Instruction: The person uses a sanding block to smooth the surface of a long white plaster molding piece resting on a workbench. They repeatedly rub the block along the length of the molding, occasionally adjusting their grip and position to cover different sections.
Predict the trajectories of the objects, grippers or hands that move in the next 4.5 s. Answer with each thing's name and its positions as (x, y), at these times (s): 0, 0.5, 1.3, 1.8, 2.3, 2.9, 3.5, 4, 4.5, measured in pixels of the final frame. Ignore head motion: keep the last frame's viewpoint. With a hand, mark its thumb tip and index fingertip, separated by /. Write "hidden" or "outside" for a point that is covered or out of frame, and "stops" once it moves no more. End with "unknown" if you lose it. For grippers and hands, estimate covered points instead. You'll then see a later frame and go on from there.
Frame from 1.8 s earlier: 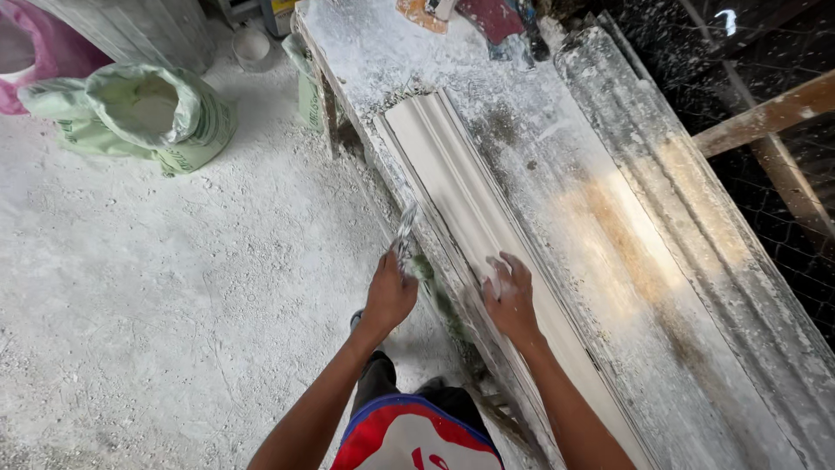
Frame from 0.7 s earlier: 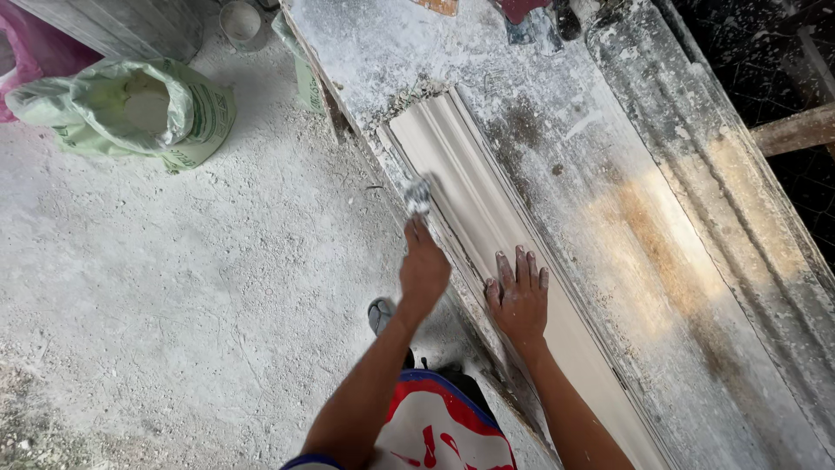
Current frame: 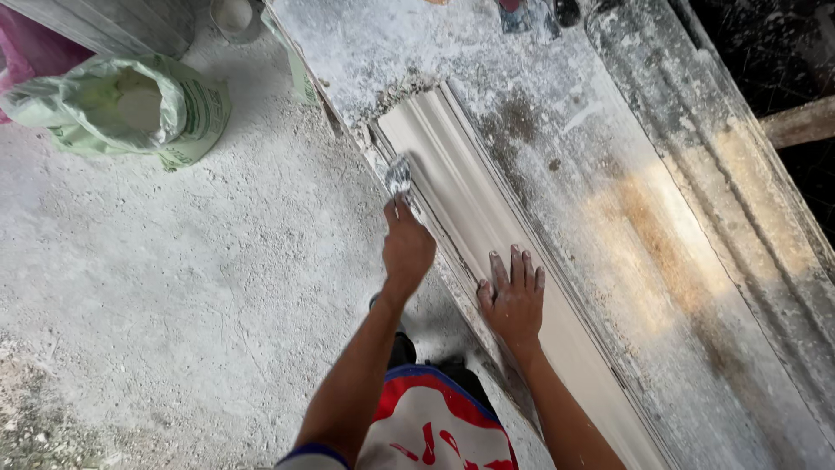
plaster-stained metal putty knife: (398, 185) (404, 250) (401, 204) (409, 217) (456, 291) (486, 332) (534, 412) (526, 395) (548, 438)
left hand: (411, 213)/(386, 179) (405, 281)/(394, 264) (368, 197)/(377, 197) (375, 210)/(389, 213) (424, 281)/(436, 287) (460, 324)/(463, 328) (510, 401)/(514, 404) (500, 386)/(504, 388) (524, 438)/(535, 436)
right hand: (486, 277)/(496, 251) (489, 276)/(498, 247) (481, 329)/(513, 339) (474, 346)/(504, 368) (468, 359)/(501, 370) (447, 375)/(465, 377) (485, 447)/(496, 438) outside outside

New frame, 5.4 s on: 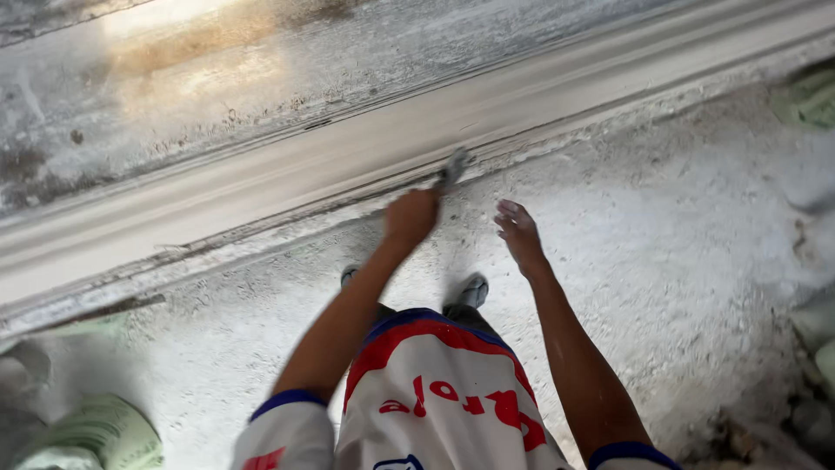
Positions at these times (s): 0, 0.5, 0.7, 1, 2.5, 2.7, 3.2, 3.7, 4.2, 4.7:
plaster-stained metal putty knife: (446, 175) (488, 158) (462, 172) (539, 144) (573, 129) (609, 116) (617, 115) (671, 94) (753, 59) outside
left hand: (431, 204)/(429, 208) (472, 184)/(475, 179) (446, 195)/(445, 190) (521, 171)/(524, 168) (564, 151)/(560, 150) (603, 140)/(587, 145) (615, 130)/(607, 132) (667, 116)/(663, 111) (739, 87)/(735, 88) (831, 57)/(827, 57)
right hand: (500, 217)/(502, 204) (574, 202)/(572, 190) (595, 205)/(593, 193) (606, 194)/(605, 184) (694, 134)/(684, 131) (702, 123)/(695, 133) (746, 122)/(742, 124) (732, 100)/(751, 71) (773, 105)/(779, 90) (816, 83)/(806, 75)

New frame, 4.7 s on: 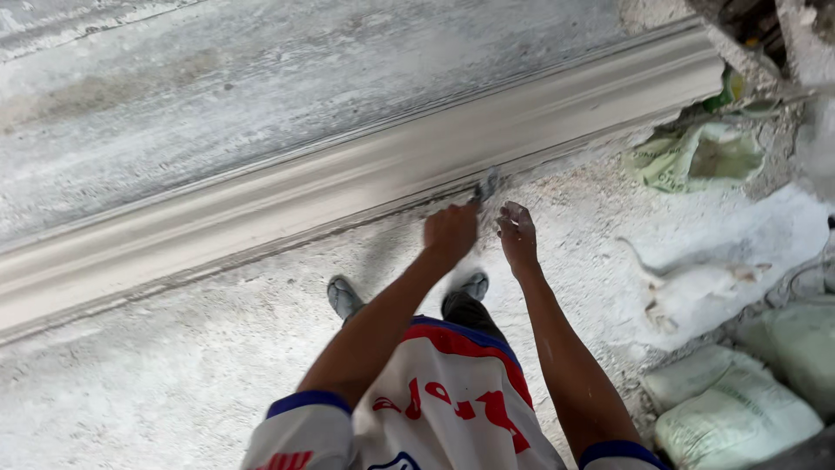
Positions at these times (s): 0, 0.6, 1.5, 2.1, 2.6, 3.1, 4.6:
plaster-stained metal putty knife: (483, 191) (535, 174) (544, 167) (628, 138) (694, 115) (686, 129) outside
left hand: (466, 215)/(473, 210) (521, 201)/(527, 193) (533, 193)/(535, 186) (619, 166)/(619, 158) (678, 146)/(680, 137) (691, 142)/(686, 136) outside
right hand: (504, 219)/(505, 205) (541, 201)/(531, 196) (597, 197)/(583, 205) (670, 139)/(634, 147) (703, 132)/(682, 141) (721, 114)/(687, 118) (342, 364)/(335, 359)

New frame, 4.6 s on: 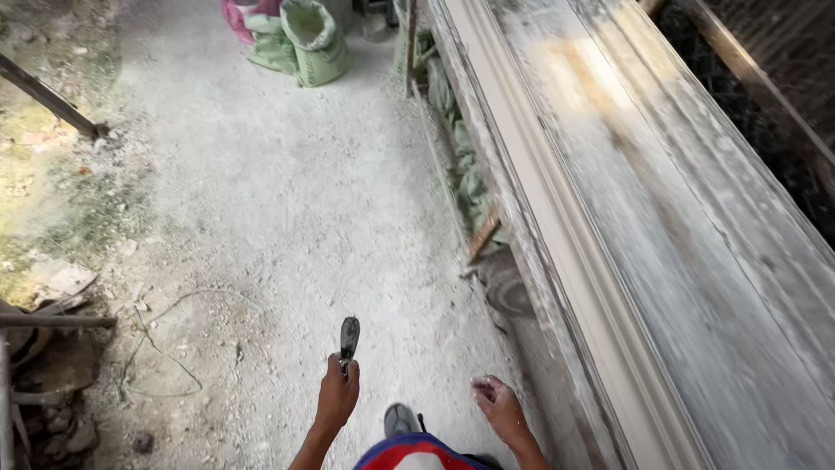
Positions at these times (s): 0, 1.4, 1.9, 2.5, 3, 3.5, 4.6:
plaster-stained metal putty knife: (347, 347) (487, 1) (492, 14) outside outside outside outside
left hand: (354, 364)/(347, 364) outside (482, 15)/(485, 17) outside outside outside outside
right hand: (473, 393)/(473, 384) (484, 3)/(492, 5) (488, 13)/(498, 15) outside outside outside/(480, 4) outside

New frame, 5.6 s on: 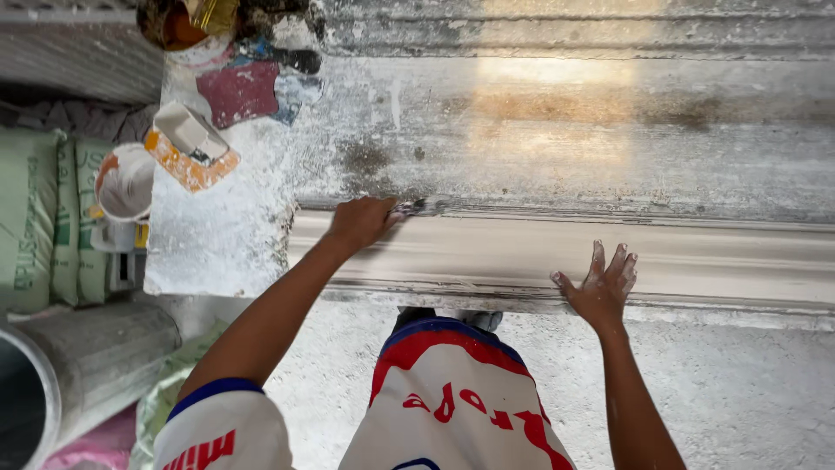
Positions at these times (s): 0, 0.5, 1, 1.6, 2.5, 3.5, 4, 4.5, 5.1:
plaster-stained metal putty knife: (408, 208) (474, 217) (384, 222) (446, 222) (518, 216) (609, 223) (597, 233) (568, 231) (591, 226)
left hand: (398, 220)/(390, 208) (457, 236)/(450, 223) (365, 229)/(377, 224) (435, 224)/(439, 221) (487, 229)/(502, 215) (586, 237)/(591, 221) (560, 245)/(577, 235) (531, 242)/(557, 232) (557, 235)/(589, 228)
right hand: (553, 276)/(600, 242) (547, 270)/(601, 241) (550, 271)/(601, 242) (549, 272)/(601, 240) (549, 271)/(601, 241) (638, 281)/(691, 255) (665, 284)/(718, 252) stops

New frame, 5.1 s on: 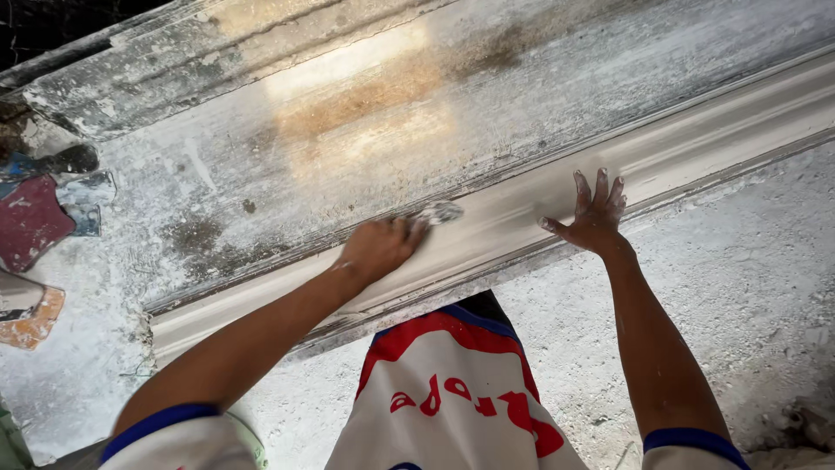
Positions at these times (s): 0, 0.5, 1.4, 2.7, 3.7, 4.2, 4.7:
plaster-stained metal putty knife: (434, 215) (348, 239) (332, 238) (512, 176) (619, 131) (442, 197) (563, 148)
left hand: (407, 237)/(433, 217) (340, 264)/(338, 251) (320, 259)/(319, 241) (497, 188)/(490, 169) (602, 155)/(600, 142) (442, 208)/(438, 189) (548, 166)/(550, 152)
right hand: (542, 227)/(580, 174) (539, 231)/(576, 178) (540, 228)/(577, 175) (603, 201)/(624, 169) (671, 150)/(714, 117) stops

